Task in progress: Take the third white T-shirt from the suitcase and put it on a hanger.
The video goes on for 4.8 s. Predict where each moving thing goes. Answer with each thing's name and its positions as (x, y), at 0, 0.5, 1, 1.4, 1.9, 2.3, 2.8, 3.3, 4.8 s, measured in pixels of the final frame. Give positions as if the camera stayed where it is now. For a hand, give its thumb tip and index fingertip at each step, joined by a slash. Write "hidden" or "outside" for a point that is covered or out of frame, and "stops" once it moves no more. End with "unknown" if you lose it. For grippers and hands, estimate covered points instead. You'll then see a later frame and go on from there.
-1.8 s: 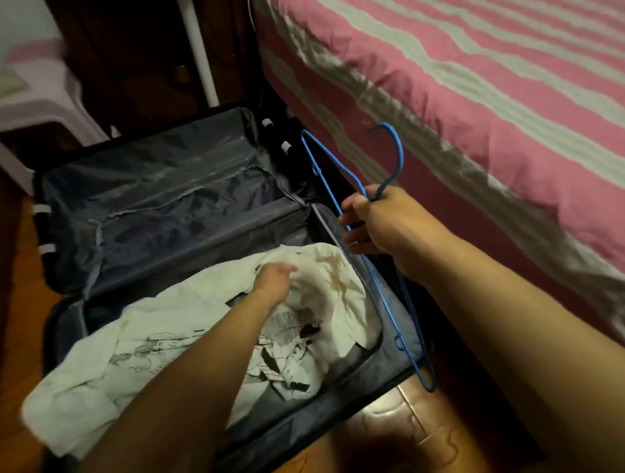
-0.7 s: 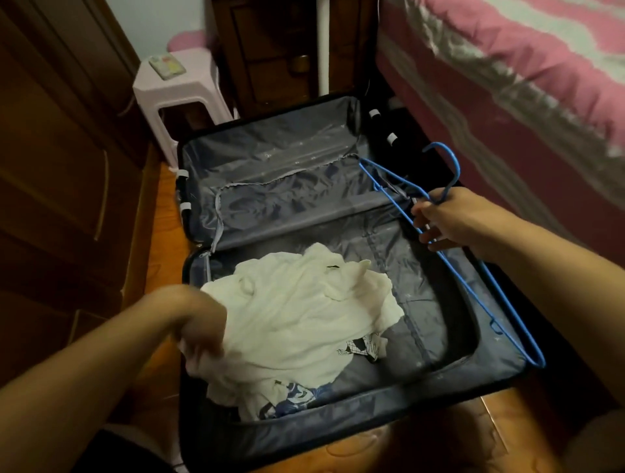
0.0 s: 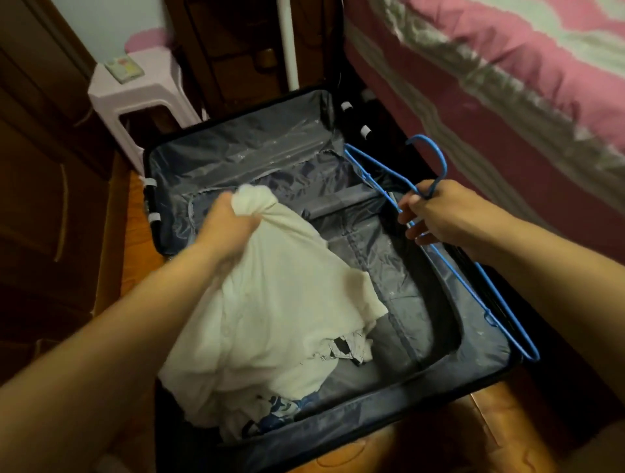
dark blue hanger: (441, 234) (417, 212) (412, 266) (412, 270) (419, 265) (359, 240) (288, 257) (418, 166) (378, 231)
plain white T-shirt: (269, 302) (263, 304) (259, 332) (259, 332) (264, 332) (255, 309) (149, 299) (244, 268) (266, 297)
left hand: (260, 218)/(256, 204) (249, 367)/(272, 335) (266, 412)/(285, 357) (279, 339)/(276, 349) (256, 272)/(260, 271) (232, 187)/(234, 199) (47, 117)/(47, 120) (182, 279)/(175, 285) (217, 275)/(227, 249)
right hand: (411, 195)/(400, 208) (397, 172)/(385, 183) (378, 229)/(370, 241) (378, 234)/(370, 247) (383, 231)/(377, 247) (347, 235)/(340, 239) (256, 286)/(275, 267) (377, 194)/(379, 184) (372, 182)/(386, 206)

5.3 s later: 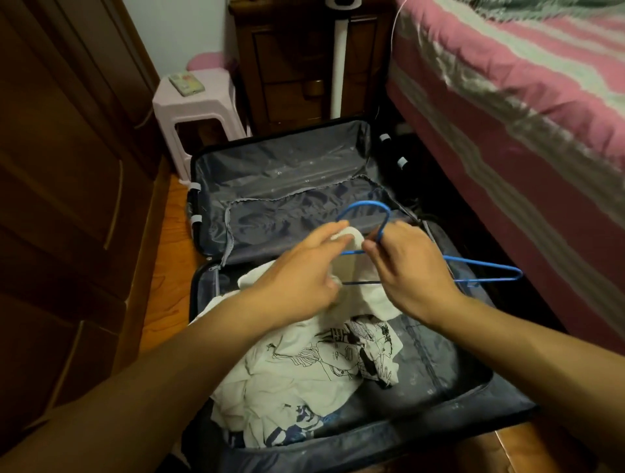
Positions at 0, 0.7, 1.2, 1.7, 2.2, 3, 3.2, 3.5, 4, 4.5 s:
dark blue hanger: (386, 254) (403, 230) (351, 249) (342, 240) (330, 241) (296, 204) (274, 203) (245, 214) (280, 212) outside
plain white T-shirt: (312, 307) (293, 276) (308, 305) (306, 296) (308, 301) (284, 279) (281, 273) (296, 272) (310, 276) (344, 114)
left hand: (327, 274)/(355, 234) (245, 268)/(244, 256) (316, 257)/(322, 257) (333, 230)/(339, 204) (321, 244)/(302, 249) (280, 187)/(260, 233) (254, 185)/(231, 231) (234, 200)/(217, 234) (274, 203)/(277, 205) outside
right hand: (364, 240)/(371, 249) (413, 208)/(409, 221) (346, 227)/(349, 239) (330, 235)/(333, 241) (329, 233)/(331, 232) (309, 295)/(313, 279) (334, 278)/(328, 282) (394, 216)/(388, 222) (359, 214)/(355, 211) outside

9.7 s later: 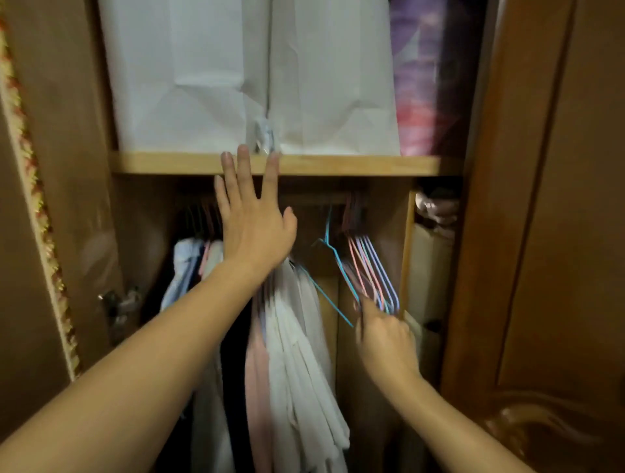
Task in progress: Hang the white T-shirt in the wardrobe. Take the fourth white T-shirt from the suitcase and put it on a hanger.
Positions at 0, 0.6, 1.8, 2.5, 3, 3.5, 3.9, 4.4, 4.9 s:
light blue hanger: (337, 273) outside outside hidden hidden hidden hidden hidden hidden
left hand: (291, 210)/(271, 156) outside outside outside unknown

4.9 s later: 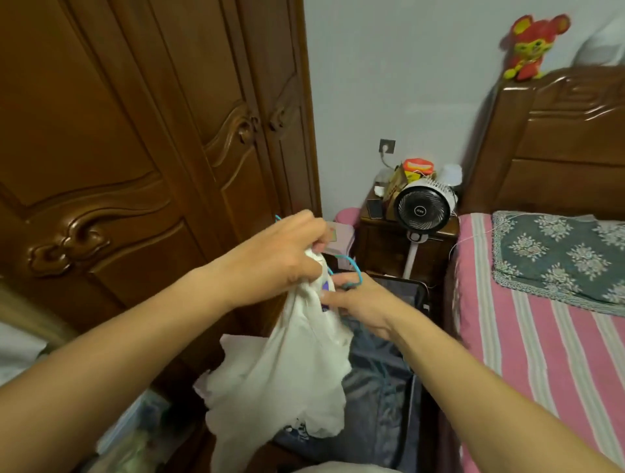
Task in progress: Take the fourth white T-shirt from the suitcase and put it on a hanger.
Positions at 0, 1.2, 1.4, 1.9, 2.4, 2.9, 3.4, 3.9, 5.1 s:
white T-shirt with cartoon faces: (288, 371) (360, 357) (345, 376) (312, 358) (345, 305) (335, 331) (295, 334) (317, 315) (330, 326)
light blue hanger: (347, 278) (439, 277) (456, 302) (378, 296) (451, 248) (415, 225) (351, 204) (304, 188) (357, 169)
left hand: (310, 270)/(317, 271) (310, 281)/(336, 247) (297, 287)/(312, 247) (346, 306)/(358, 275) (265, 186)/(267, 226) (396, 222)/(379, 226) (336, 171)/(298, 210) (278, 168)/(240, 213) (254, 207)/(243, 226)
right hand: (317, 302)/(313, 298) (411, 250)/(407, 260) (433, 277)/(419, 247) (369, 285)/(367, 292) (438, 229)/(433, 244) (395, 210)/(398, 217) (375, 315)/(362, 302) (446, 277)/(414, 265) (400, 182)/(407, 198)

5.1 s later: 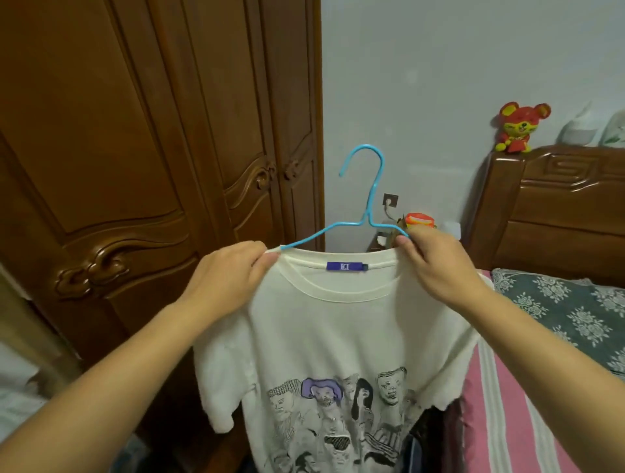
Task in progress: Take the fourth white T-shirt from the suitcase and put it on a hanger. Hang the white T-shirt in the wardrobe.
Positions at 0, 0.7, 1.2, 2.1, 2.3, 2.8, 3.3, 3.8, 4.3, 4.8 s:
white T-shirt with cartoon faces: (332, 366) (264, 373) (194, 375) (91, 367) (36, 346) outside outside outside stops
light blue hanger: (364, 224) (210, 250) (156, 240) (8, 239) outside outside outside outside stops
left hand: (274, 249)/(261, 265) (186, 255)/(184, 262) (15, 265)/(18, 244) (2, 261)/(5, 277) outside outside outside outside outside outside
right hand: (401, 237)/(407, 251) (297, 293)/(301, 286) (175, 240)/(192, 251) (132, 301)/(89, 287) (89, 263)/(22, 251) outside outside outside outside outside

